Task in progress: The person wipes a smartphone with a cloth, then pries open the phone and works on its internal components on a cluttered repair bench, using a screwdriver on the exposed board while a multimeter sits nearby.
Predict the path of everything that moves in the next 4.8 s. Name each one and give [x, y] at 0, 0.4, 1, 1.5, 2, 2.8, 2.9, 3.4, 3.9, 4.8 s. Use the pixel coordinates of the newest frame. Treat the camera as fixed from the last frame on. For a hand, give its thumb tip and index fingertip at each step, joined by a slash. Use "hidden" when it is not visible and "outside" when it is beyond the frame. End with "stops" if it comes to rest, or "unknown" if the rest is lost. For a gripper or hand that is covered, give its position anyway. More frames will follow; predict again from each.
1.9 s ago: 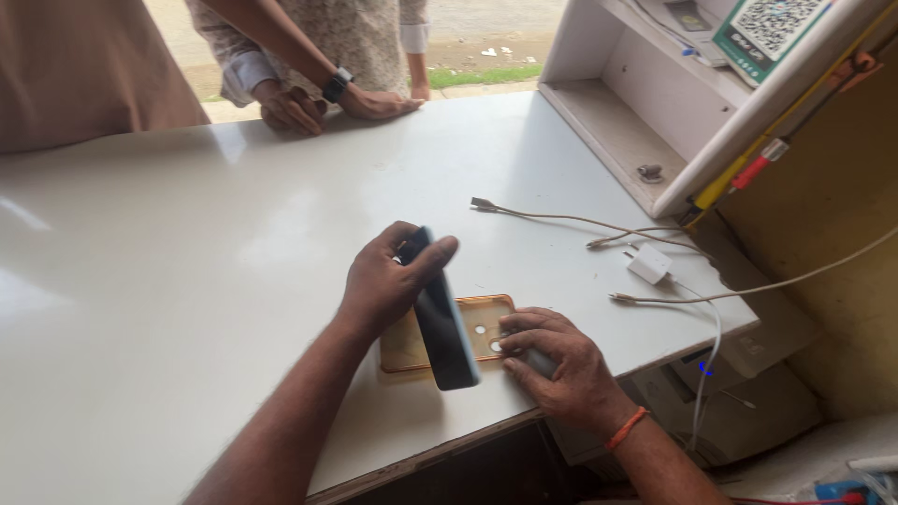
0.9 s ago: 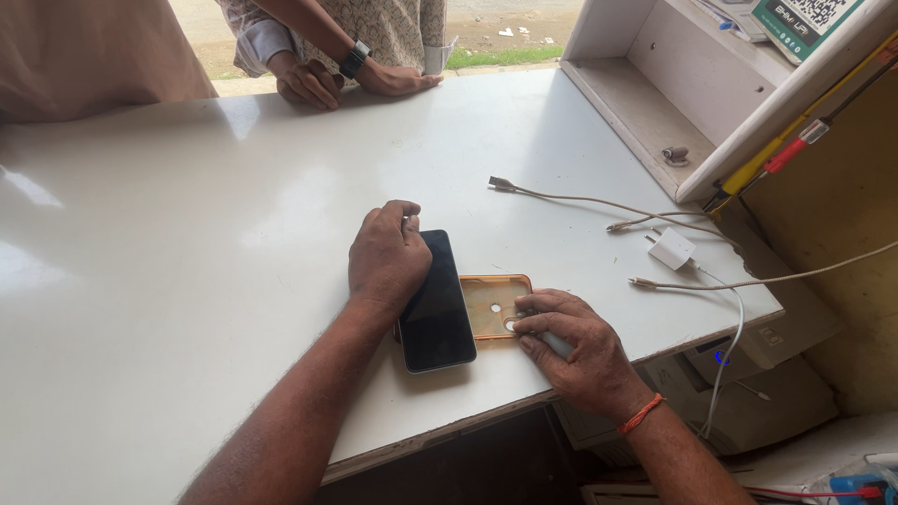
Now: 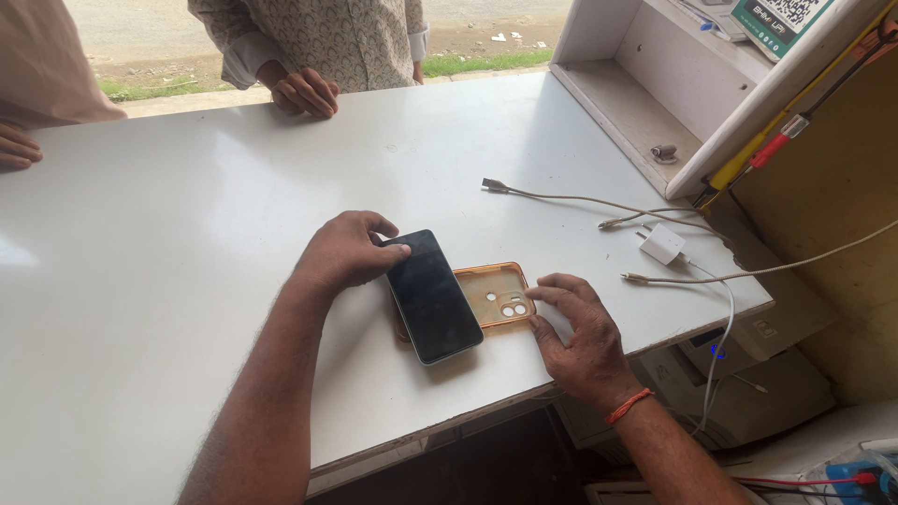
black smartphone with light blue edges: [432, 297] [452, 293] [431, 286] [436, 291] [442, 285] [441, 290] [434, 285] hidden hidden hidden
left hand: [403, 256]/[387, 236] [430, 241]/[412, 234] [416, 236]/[392, 227] [466, 321]/[393, 277] [451, 312]/[409, 266] [456, 358]/[425, 295] [449, 349]/[406, 281] outside/[783, 479] outside outside
right hand: [534, 318]/[531, 296] [526, 323]/[519, 313] [501, 348]/[510, 295] [493, 347]/[504, 316] [488, 361]/[496, 314] [476, 345]/[501, 279] [490, 354]/[520, 283] outside outside outside

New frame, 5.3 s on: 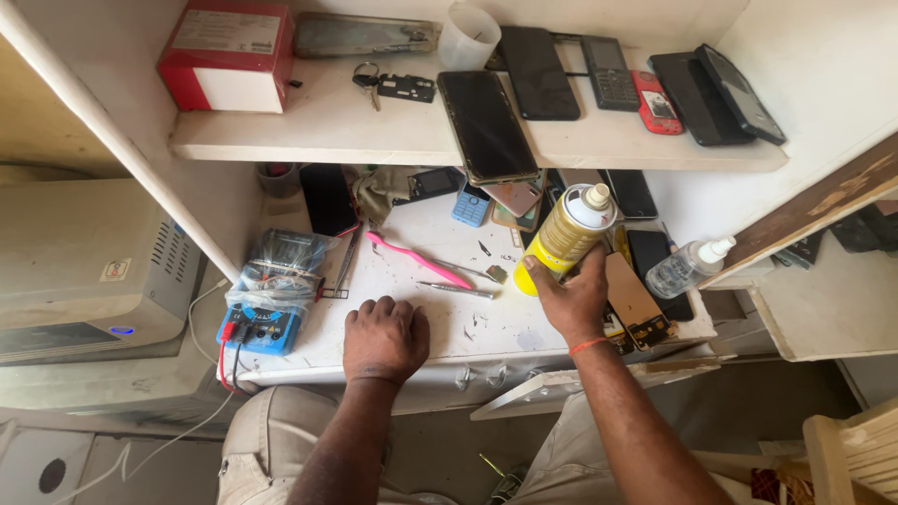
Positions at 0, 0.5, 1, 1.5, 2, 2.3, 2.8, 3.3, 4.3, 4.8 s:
right hand: [528, 262]/[574, 234] [527, 286]/[572, 244] [584, 258]/[576, 241] [589, 266]/[591, 236] [568, 257]/[582, 244] [572, 248]/[590, 245] [597, 232]/[602, 228] [620, 205]/[611, 219] [559, 262]/[559, 234] [537, 286]/[556, 247]

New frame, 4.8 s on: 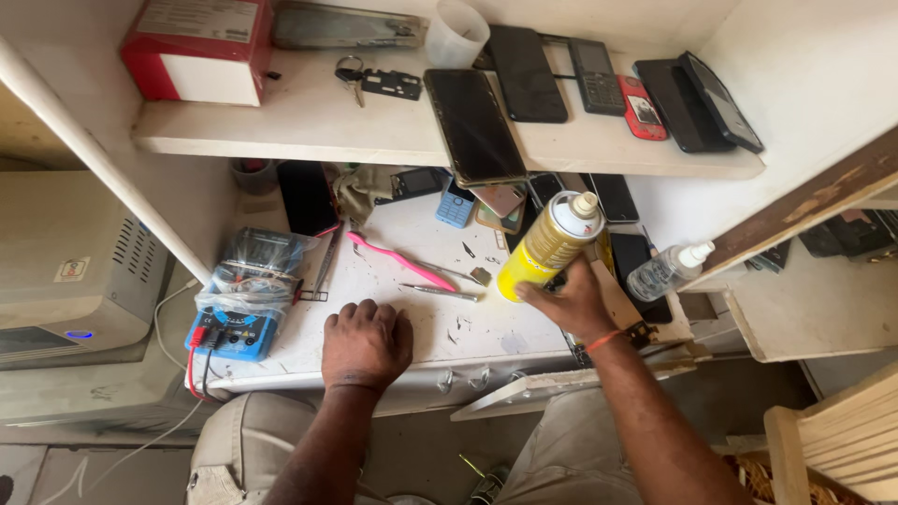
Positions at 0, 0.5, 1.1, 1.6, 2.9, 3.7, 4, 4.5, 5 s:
yellow and gold spray can: [549, 248] [509, 264] [351, 240] [338, 224] stops
small clear spray bottle: [665, 272] [665, 272] [665, 272] [665, 272] [662, 204] [667, 225] stops
copper-backed phone display panel: [623, 306] [623, 306] [623, 306] [623, 306] [623, 306] [623, 306] [623, 306] [601, 301] [597, 297]
left hand: [400, 317]/[388, 329] [405, 319]/[394, 325] [436, 360]/[418, 342] [428, 362]/[411, 345] [424, 356]/[401, 346] stops
right hand: [521, 289]/[540, 249] [469, 302]/[487, 266] [329, 285]/[349, 233] [373, 287]/[402, 233] [620, 192]/[661, 177] [644, 278]/[668, 282] [626, 299]/[660, 314] [617, 290]/[659, 298] [593, 317]/[638, 309]

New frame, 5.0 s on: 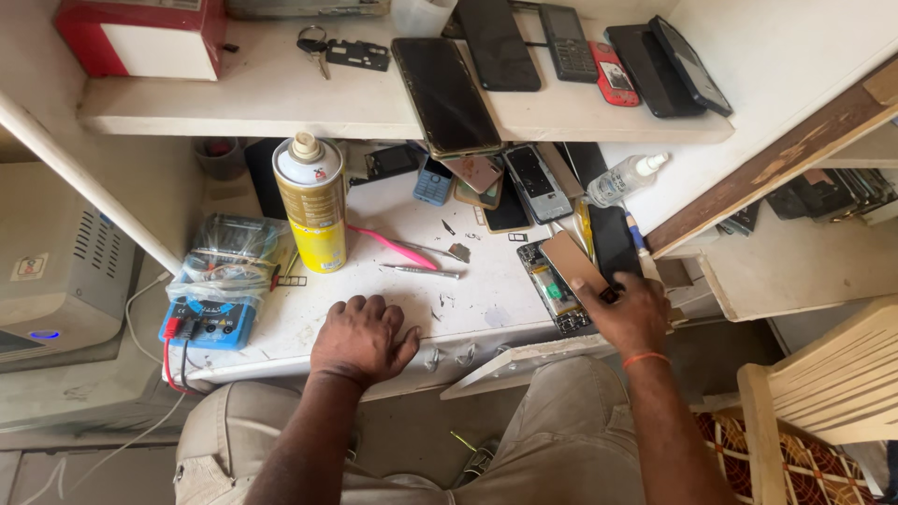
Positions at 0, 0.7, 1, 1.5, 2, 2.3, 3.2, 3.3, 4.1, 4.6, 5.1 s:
small clear spray bottle: [623, 181] [623, 181] [623, 181] [623, 181] [623, 181] [623, 181] [620, 243] [618, 240] [635, 233] stops
black smartphone: [615, 247] [616, 249] [623, 242] [671, 248] [689, 255] [649, 257] [381, 310] [391, 314] stops
beige cleaning cloth: [354, 160] [354, 160] [354, 160] [354, 160] [354, 160] [354, 160] [354, 160] [354, 160] [354, 160] [354, 160] [367, 186]
left hand: [413, 335]/[388, 327] [413, 335]/[387, 326] [412, 334]/[386, 327] [413, 334]/[387, 326] [412, 334]/[388, 325] [414, 333]/[388, 324] [336, 280]/[384, 272] [346, 278]/[390, 276] [333, 281]/[380, 273] [340, 281]/[390, 275] [341, 278]/[394, 275]
right hand: [574, 288]/[617, 278] [601, 279]/[642, 288] [613, 266]/[633, 272] [686, 244]/[695, 247] [724, 251]/[738, 256] [705, 273]/[703, 282] [603, 267]/[618, 284] [596, 268]/[611, 288] [654, 214]/[664, 207] [490, 231]/[486, 220] [358, 196]/[363, 183]

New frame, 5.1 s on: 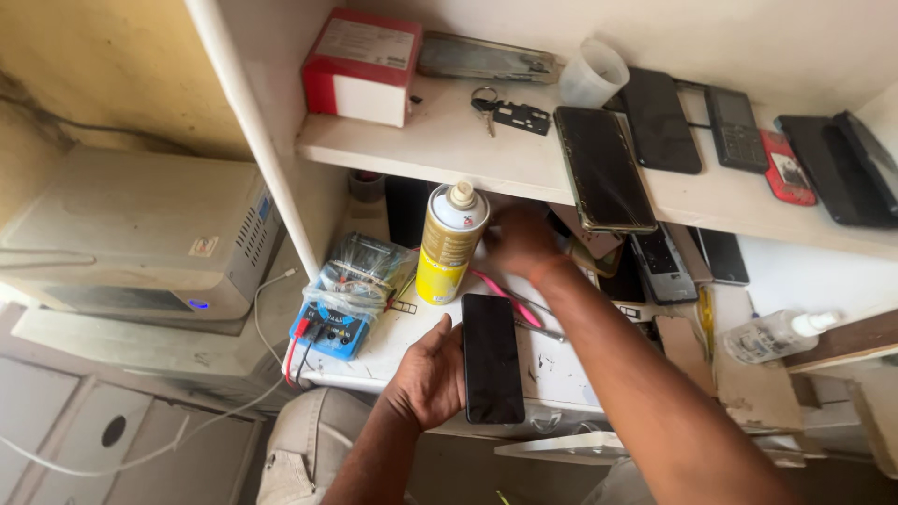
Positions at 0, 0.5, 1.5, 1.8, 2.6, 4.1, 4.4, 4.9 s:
black smartphone: [492, 358] [489, 343] [480, 336] [464, 349] [478, 336] [444, 372] [465, 341] [469, 340]
beige cleaning cloth: [490, 231] [544, 348] [461, 378] [486, 300] [445, 378] [485, 296] [459, 387] [463, 382]
right hand: [475, 238]/[481, 226] [571, 358]/[573, 345] [461, 442]/[458, 387] [473, 353]/[471, 312] [457, 434]/[451, 400] [458, 352]/[461, 300] [448, 428]/[440, 400] [446, 443]/[441, 402]

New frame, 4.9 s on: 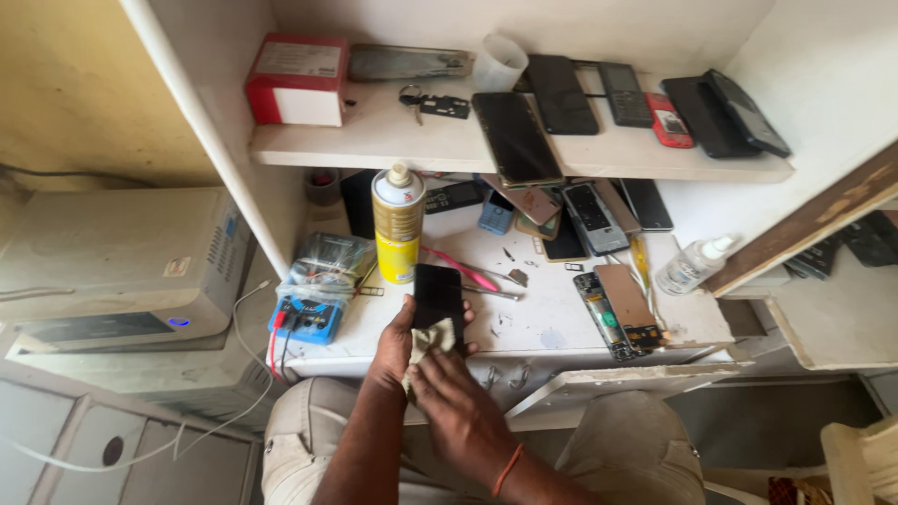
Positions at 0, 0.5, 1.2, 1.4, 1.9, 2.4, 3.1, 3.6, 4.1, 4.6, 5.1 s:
beige cleaning cloth: [431, 344] [442, 331] [430, 323] [427, 336] [440, 280] [454, 312] [437, 338] [428, 343] [427, 350] [440, 349] [453, 334]
left hand: [404, 294]/[454, 293] [410, 291]/[455, 292] [373, 289]/[450, 284] [371, 289]/[447, 276] [418, 286]/[462, 298] [418, 292]/[456, 302] [405, 290]/[455, 295] stops
right hand: [426, 404]/[416, 368] [414, 407]/[430, 340] [404, 393]/[415, 334] [411, 401]/[417, 348] [439, 306]/[452, 266] [448, 359]/[460, 312] [433, 404]/[420, 362] [425, 374]/[431, 368] [409, 372]/[440, 368] [444, 382]/[445, 364] [470, 378]/[466, 357]

